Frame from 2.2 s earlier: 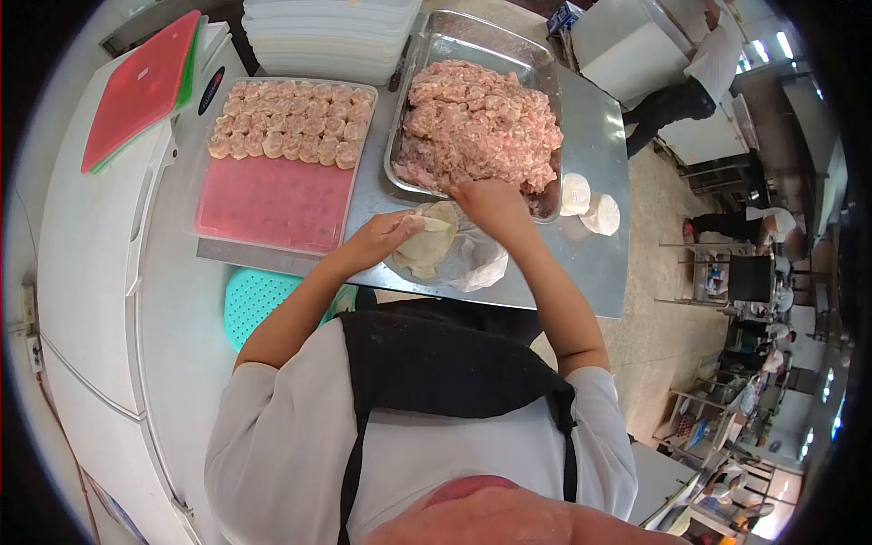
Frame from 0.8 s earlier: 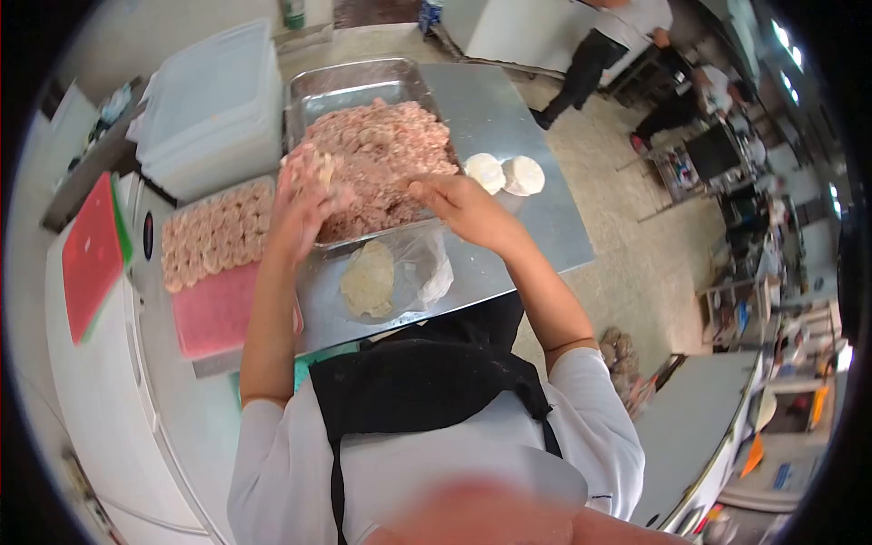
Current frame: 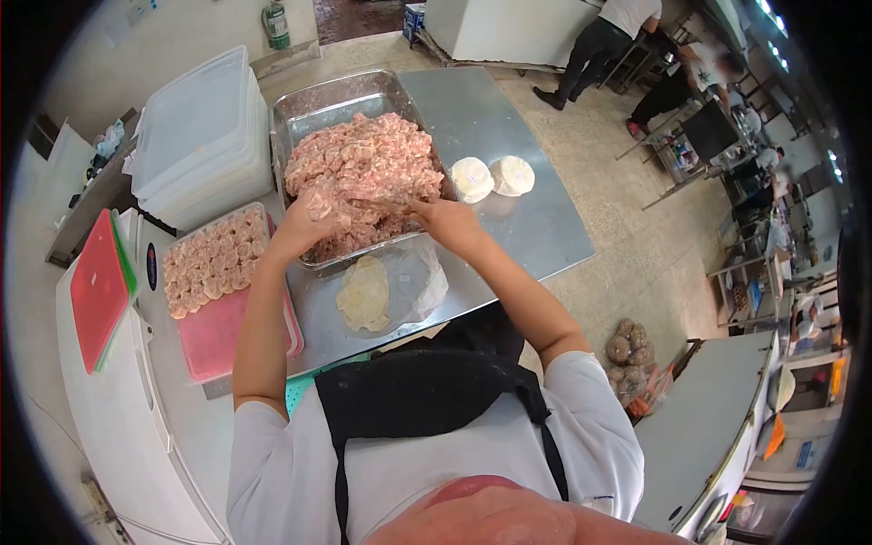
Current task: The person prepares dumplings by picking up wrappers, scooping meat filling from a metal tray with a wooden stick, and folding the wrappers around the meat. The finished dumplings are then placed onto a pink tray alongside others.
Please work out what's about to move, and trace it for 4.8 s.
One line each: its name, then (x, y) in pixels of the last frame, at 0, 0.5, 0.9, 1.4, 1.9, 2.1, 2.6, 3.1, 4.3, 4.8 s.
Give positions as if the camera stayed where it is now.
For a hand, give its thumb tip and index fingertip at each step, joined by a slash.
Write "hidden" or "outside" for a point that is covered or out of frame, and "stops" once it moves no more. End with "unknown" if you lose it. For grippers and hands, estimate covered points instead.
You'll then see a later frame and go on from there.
wooden stick: (388, 207) (359, 211) (338, 216) (371, 186) (370, 200) (365, 213) (351, 234) hidden (396, 233) (396, 240)
dumpling wrapper: (317, 204) (325, 209) (302, 214) (219, 305) (265, 290) stops
dumpling wrapper: hidden hidden hidden hidden hidden hidden hidden (355, 279) (340, 257) (314, 240)
left hand: (338, 220)/(331, 191) (331, 222)/(321, 203) (323, 226)/(309, 203) (231, 309)/(209, 292) (273, 292)/(245, 260) (271, 299)/(257, 273) (364, 306)/(360, 301) (359, 298)/(354, 293) (333, 253)/(337, 252) (291, 241)/(297, 231)
right hand: (418, 216)/(415, 206) (405, 220)/(405, 205) (379, 231)/(378, 219) (397, 203)/(395, 199) (395, 211)/(392, 205) (393, 204)/(405, 204) (367, 236)/(377, 232) (362, 249)/(373, 247) (390, 257)/(401, 256) (397, 258)/(402, 260)

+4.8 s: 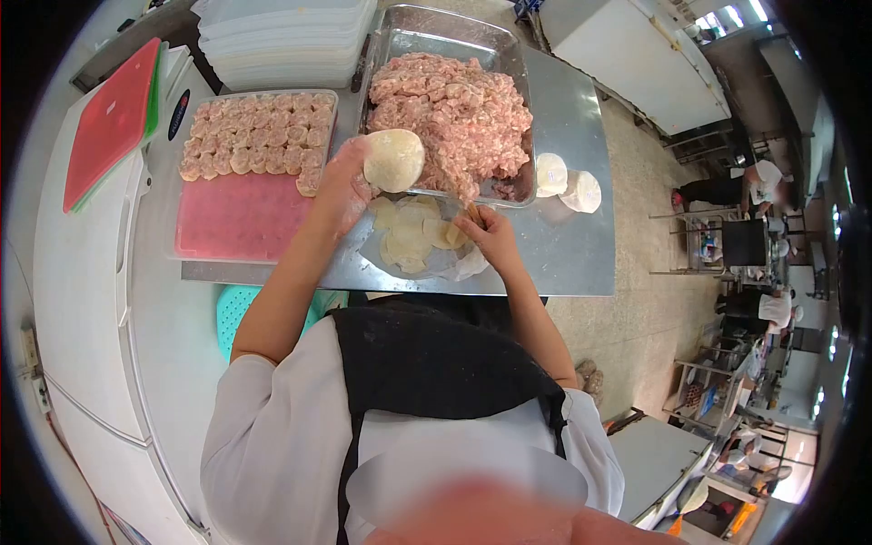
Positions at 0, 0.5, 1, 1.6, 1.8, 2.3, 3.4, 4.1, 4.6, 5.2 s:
wooden stick: (466, 199) (488, 140) (447, 141) (478, 148) (470, 158) (475, 145) (438, 147) (485, 167) (475, 150) (474, 144)
dumpling wrapper: (394, 159) (426, 120) (396, 118) (413, 115) (419, 124) (420, 120) (400, 120) (290, 185) stops
left hand: (369, 149)/(378, 141) (412, 100)/(418, 86) (347, 88)/(391, 87) (414, 105)/(419, 82) (432, 146)/(445, 103) (442, 145)/(440, 121) (415, 150)/(410, 119) (296, 196)/(278, 152) (427, 231)/(437, 218) (396, 207)/(404, 207)
right hand: (460, 217)/(461, 220) (500, 145)/(474, 158) (477, 171)/(480, 157) (505, 169)/(496, 160) (506, 194)/(497, 179) (502, 177)/(502, 166) (483, 178)/(481, 164) (502, 193)/(500, 182) (512, 180)/(504, 186) (463, 189)/(481, 197)

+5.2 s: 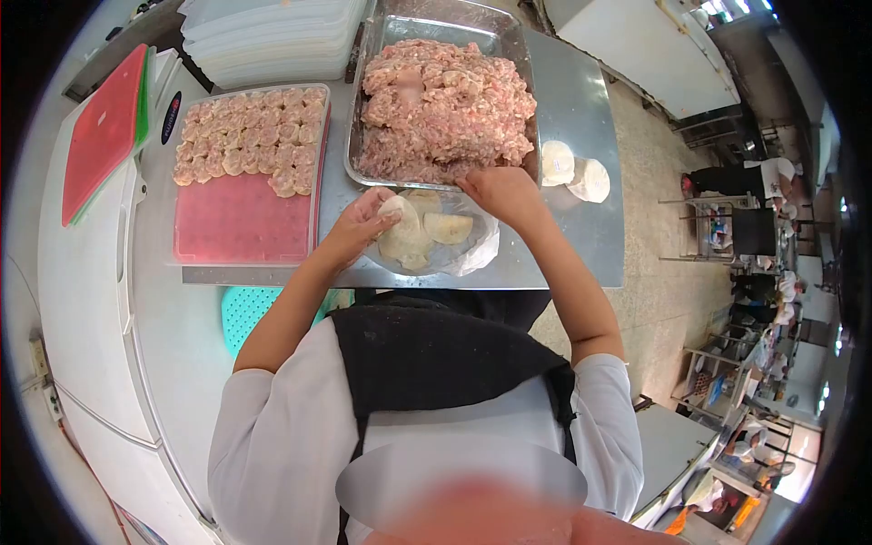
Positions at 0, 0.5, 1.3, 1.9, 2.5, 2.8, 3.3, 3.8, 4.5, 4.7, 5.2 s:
wooden stick: (472, 135) (471, 130) (424, 136) (430, 157) (497, 149) (478, 141) (452, 147) (487, 141) (474, 121) (374, 142) (461, 186)
dumpling wrapper: (396, 214) (418, 127) (377, 114) (408, 146) (412, 125) (412, 126) (379, 118) (194, 188) (251, 187) (253, 187) (259, 186)
left hand: (392, 205)/(401, 204) (382, 105)/(412, 98) (343, 71)/(387, 76) (415, 179)/(433, 139) (432, 155)/(438, 111) (432, 155)/(430, 123) (403, 147)/(396, 117) (206, 197)/(185, 178) (267, 192)/(239, 134) (391, 175)/(382, 119) (440, 241)/(443, 224)
right hand: (463, 182)/(483, 189) (485, 147)/(466, 154) (470, 172)/(472, 151) (478, 194)/(474, 170) (530, 186)/(530, 169) (521, 179)/(525, 162) (481, 178)/(477, 165) (492, 158)/(485, 150) (490, 162)/(484, 151) (439, 168)/(435, 146) (487, 196)/(495, 199)

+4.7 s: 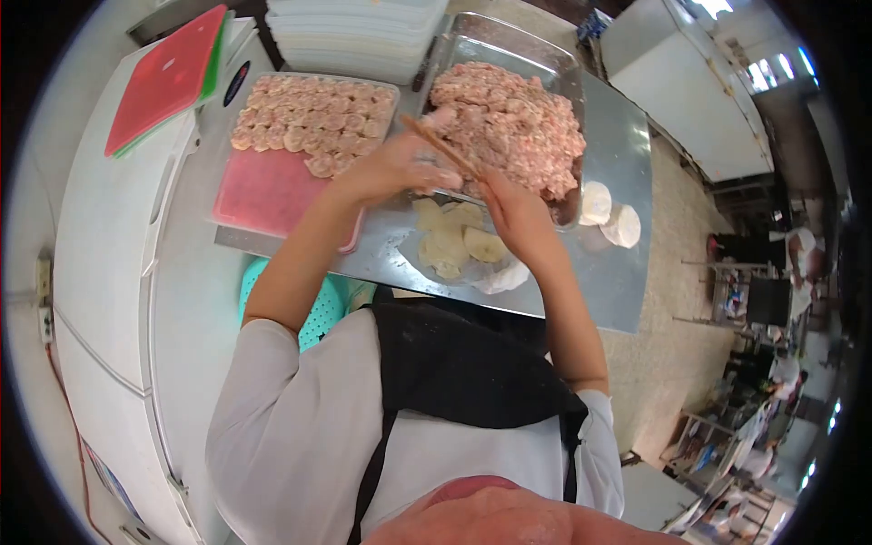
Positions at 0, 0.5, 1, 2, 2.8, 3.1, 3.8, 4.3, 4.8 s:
wooden stick: (443, 147) (508, 207) (502, 192) (527, 196) (508, 163) (531, 153) (524, 163) (506, 174) (519, 158)
dumpling wrapper: (313, 161) (331, 159) stops
dumpling wrapper: hidden hidden (470, 224) (446, 165) (458, 127) (457, 104) (473, 126) (495, 152) (478, 142)
dumpling wrapper: (484, 245) (484, 245) (475, 224) (494, 217) (482, 227) stops
left hand: (456, 179)/(453, 128) (477, 256)/(483, 241) (464, 219)/(466, 222) (434, 149)/(443, 140) (417, 81)/(467, 96) (441, 78)/(466, 80) (490, 151)/(488, 130) (496, 183)/(519, 152) (495, 172)/(506, 132)
right hand: (497, 183)/(497, 163) (530, 221)/(537, 225) (523, 197)/(525, 203) (514, 217)/(512, 217) (539, 201)/(542, 186) (552, 185)/(553, 161) (547, 198)/(549, 182) (552, 219)/(550, 198) (563, 208)/(565, 191)

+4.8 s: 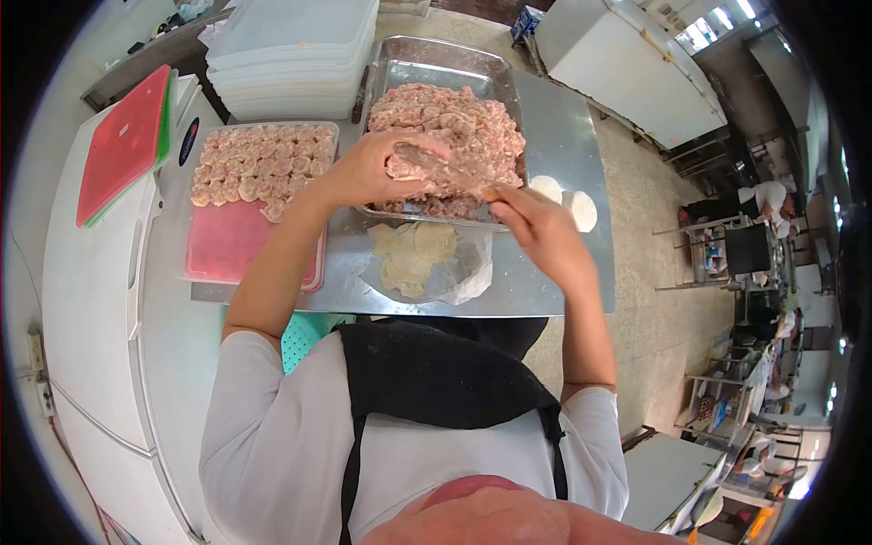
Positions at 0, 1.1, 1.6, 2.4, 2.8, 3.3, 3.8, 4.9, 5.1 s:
wooden stick: (450, 170) (495, 206) (474, 195) (440, 199) (422, 201) (432, 192) (446, 168) (474, 174) (472, 175)
dumpling wrapper: (407, 163) (262, 214) stops
dumpling wrapper: hidden hidden (435, 241) (307, 194) (320, 190) (339, 173) (403, 148) (413, 155) (412, 156)
left hand: (428, 188)/(433, 149) (274, 210)/(262, 166) (434, 252)/(438, 244) (293, 186)/(300, 173) (300, 183)/(306, 173) (320, 163)/(327, 153) (356, 120)/(393, 116) (429, 179)/(426, 154) (431, 179)/(429, 157)
right hand: (499, 208)/(500, 191) (524, 206)/(531, 209) (508, 197)/(519, 203) (425, 184)/(442, 186) (444, 202)/(443, 208) (450, 197)/(448, 196) (469, 199)/(469, 185) (493, 200)/(493, 183) (497, 201)/(495, 193)

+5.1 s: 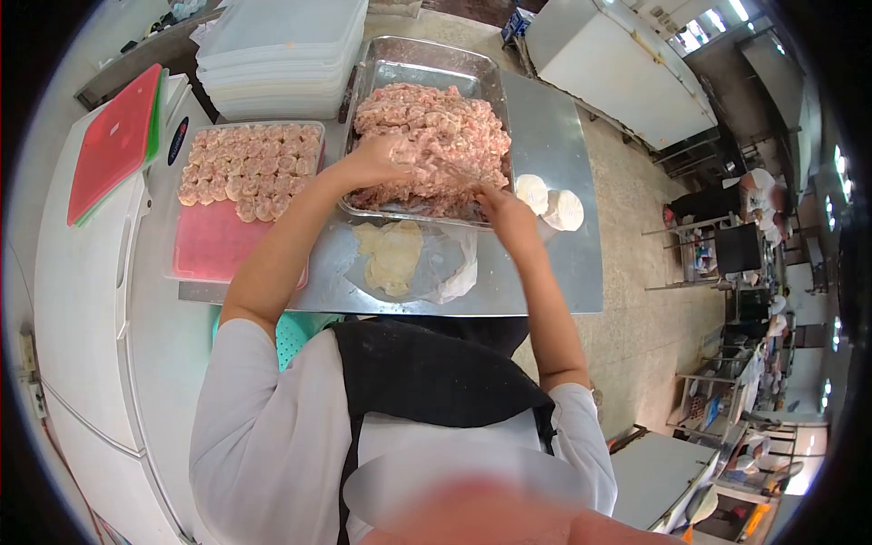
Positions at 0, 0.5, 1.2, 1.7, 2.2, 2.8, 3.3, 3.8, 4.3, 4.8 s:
wooden stick: (456, 173) (453, 175) (431, 185) (429, 167) (369, 152) (388, 170) (405, 186) (402, 189) (452, 165) (427, 178)
dumpling wrapper: (396, 154) (400, 156) (345, 147) (219, 216) (222, 213) stops
dumpling wrapper: hidden hidden hidden hidden hidden (399, 239) (398, 241) (403, 246) (382, 167) (379, 156)
left hand: (415, 177)/(414, 155) (411, 181)/(415, 158) (360, 173)/(357, 147) (228, 225)/(207, 197) (275, 215)/(276, 191) (396, 273)/(400, 257) (398, 265)/(399, 253) (397, 238)/(399, 232) (366, 152)/(389, 148) (331, 119)/(391, 124)
right hand: (482, 199)/(480, 192) (485, 205)/(482, 191) (461, 203)/(459, 191) (456, 201)/(450, 197) (404, 158)/(409, 158) (410, 188)/(413, 190) (419, 186)/(431, 197) (416, 185)/(427, 188) (462, 177)/(449, 187) (458, 205)/(461, 192)

